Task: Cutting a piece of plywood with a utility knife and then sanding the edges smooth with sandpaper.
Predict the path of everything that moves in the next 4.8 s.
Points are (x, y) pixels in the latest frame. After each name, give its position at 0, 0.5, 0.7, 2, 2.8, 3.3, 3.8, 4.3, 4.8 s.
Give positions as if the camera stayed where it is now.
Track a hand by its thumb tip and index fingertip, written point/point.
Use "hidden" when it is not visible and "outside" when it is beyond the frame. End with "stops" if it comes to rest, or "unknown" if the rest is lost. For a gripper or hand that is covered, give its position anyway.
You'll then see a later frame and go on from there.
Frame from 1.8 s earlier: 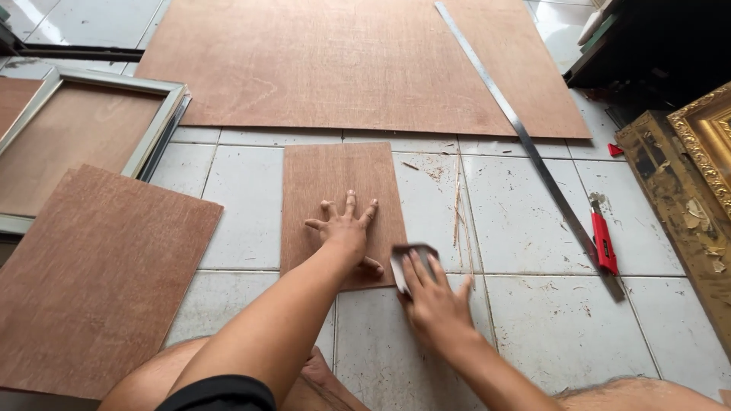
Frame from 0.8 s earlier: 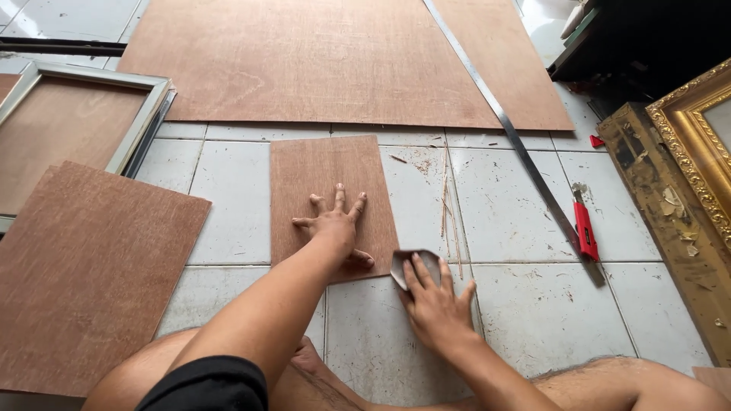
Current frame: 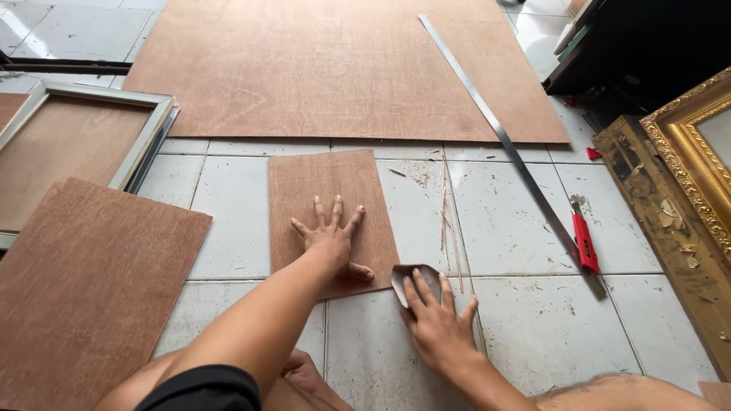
small plywood panel: (331, 223) (330, 222) (329, 225) (339, 245) stops
folded sandpaper: (415, 284) (393, 209) (408, 291) (397, 200) (397, 225) (386, 192) (384, 180) stops
left hand: (371, 274)/(359, 209) (370, 277)/(359, 208) (372, 238)/(361, 198) (374, 251)/(363, 198) (377, 251)/(355, 192) stops
right hand: (404, 308)/(407, 284) (388, 232)/(387, 208) (399, 321)/(400, 287) (389, 224)/(388, 200) (387, 238)/(392, 222) (376, 205)/(384, 192) (371, 191)/(380, 178) (368, 186)/(376, 173) (371, 191)/(379, 178)

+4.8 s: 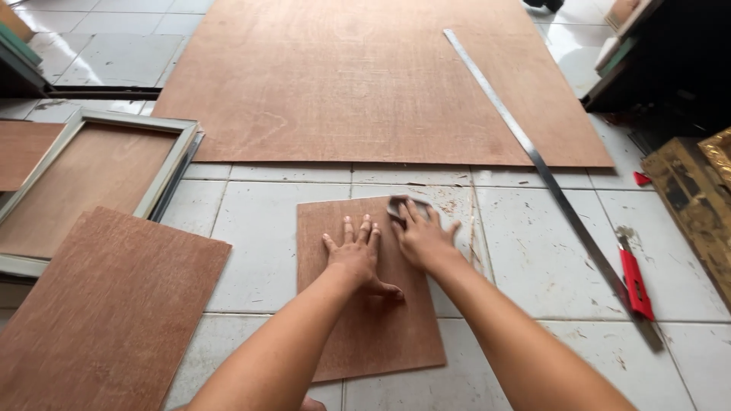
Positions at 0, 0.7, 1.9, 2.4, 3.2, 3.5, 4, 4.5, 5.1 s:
folded sandpaper: (408, 210) (406, 192) (465, 323) (455, 287) (451, 261) (447, 256) (444, 247) (447, 254) (440, 243)
left hand: (400, 297)/(376, 229) (403, 292)/(379, 226) (427, 318)/(414, 255) (426, 319)/(407, 251) stops
right hand: (396, 224)/(404, 209) (395, 199)/(404, 187) (453, 346)/(455, 311) (436, 308)/(444, 283) (440, 285)/(442, 258) (435, 279)/(438, 254) (434, 269)/(437, 244) (437, 274)/(439, 251) (433, 266)/(433, 239)

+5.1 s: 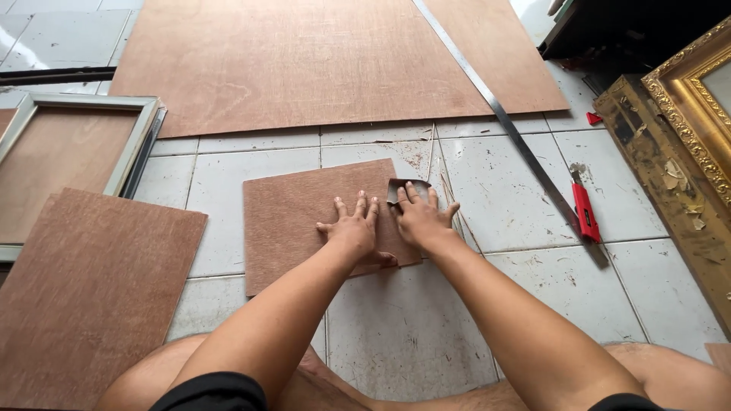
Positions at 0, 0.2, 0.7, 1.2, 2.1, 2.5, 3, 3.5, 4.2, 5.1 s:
small plywood panel: (328, 225) (326, 225) (330, 228) (338, 250) (338, 251) (335, 251) (336, 252) (334, 246) (338, 233) (337, 208)
folded sandpaper: (408, 193) (417, 247) (437, 273) (413, 194) (425, 215) (418, 202) (407, 183) (434, 243) (430, 234) (409, 215)
left hand: (392, 259)/(375, 203) (389, 262)/(376, 203) (401, 265)/(379, 202) (388, 263)/(384, 201) (379, 257)/(387, 201) (380, 264)/(383, 203) (382, 261)/(382, 203) (386, 235)/(355, 195) (343, 283)/(362, 213) (376, 245)/(356, 201)
right hand: (401, 215)/(401, 191) (414, 277)/(409, 245) (419, 295)/(427, 268) (402, 213)/(406, 191) (406, 235)/(416, 210) (408, 221)/(410, 202) (388, 193)/(400, 181) (414, 262)/(423, 238) (430, 251)/(430, 232) (387, 229)/(395, 212)

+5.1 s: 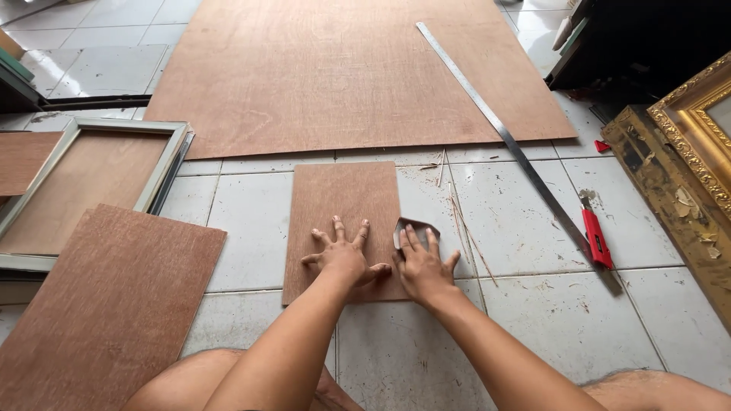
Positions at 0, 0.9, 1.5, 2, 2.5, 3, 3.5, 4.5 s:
folded sandpaper: (416, 236) (424, 271) (417, 275) (405, 199) (414, 232) (416, 249) (403, 167) (415, 245)
left hand: (384, 266)/(364, 223) (385, 272)/(361, 225) (365, 284)/(365, 221) (361, 272)/(377, 214) (366, 272)/(379, 215) (376, 279)/(379, 212) (363, 269)/(375, 207) (375, 281)/(375, 216)
right hand: (394, 250)/(402, 234) (402, 295)/(409, 269) (405, 305)/(404, 270) (389, 215)/(394, 197) (401, 256)/(403, 231) (397, 270)/(403, 247) (392, 185)/(394, 167) (401, 259)/(407, 253)

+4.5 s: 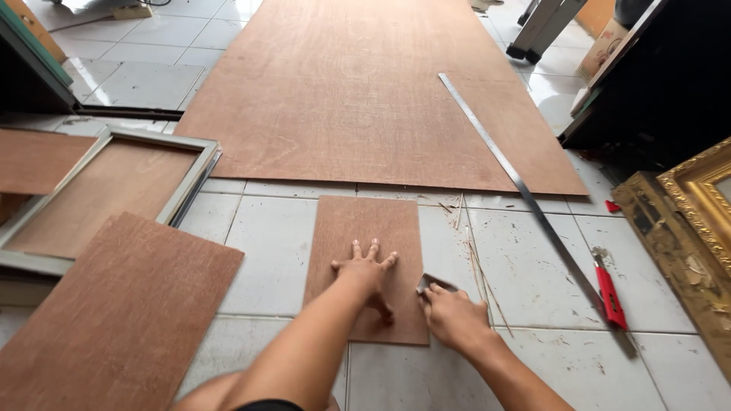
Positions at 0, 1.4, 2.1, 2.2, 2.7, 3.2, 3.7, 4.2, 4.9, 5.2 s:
small plywood panel: (368, 265) (352, 290) (361, 275) (372, 274) (373, 281) (374, 292) (376, 265) (375, 259) (415, 238) (434, 241)
folded sandpaper: (435, 287) (319, 259) (424, 298) (430, 274) (426, 229) (490, 284) (428, 204) (461, 283) (530, 270) (534, 289)
medium reddish plywood board: (120, 320) hidden (189, 352) stops
right hand: (421, 300)/(426, 293) (339, 250)/(319, 258) (421, 325)/(419, 296) (427, 305)/(426, 273) (424, 253)/(423, 231) (483, 315)/(482, 285) (421, 228)/(421, 207) (452, 303)/(451, 282) (539, 273)/(528, 277) (548, 282)/(533, 286)

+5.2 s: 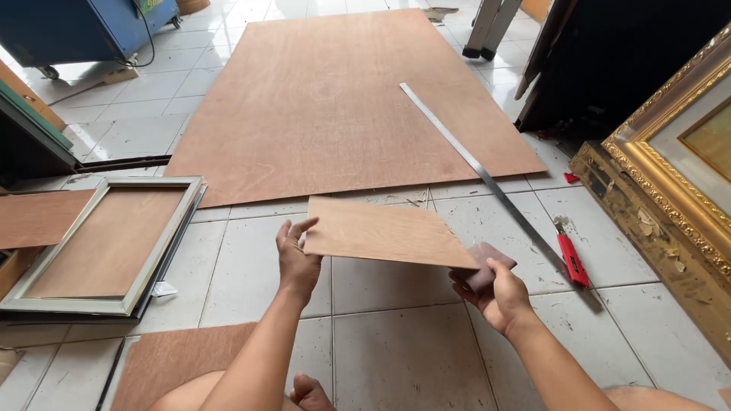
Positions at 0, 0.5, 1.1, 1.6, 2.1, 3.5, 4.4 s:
small plywood panel: (383, 234) (361, 243) (350, 260) (348, 261) (351, 263) (345, 254) (348, 255)
folded sandpaper: (484, 265) (468, 269) (432, 288) (422, 240) (430, 260) (420, 233) (416, 220)
left hand: (325, 247)/(324, 225) (272, 285)/(303, 266) (390, 296)/(379, 261) (395, 292)/(386, 263) (396, 286)/(390, 260) (399, 269)/(387, 242) (400, 270)/(390, 243)
right hand: (492, 256)/(486, 263) (475, 265)/(476, 274) (420, 310)/(418, 280) (408, 257)/(414, 242) (416, 276)/(418, 259) (405, 251)/(411, 236) (403, 241)/(408, 224)

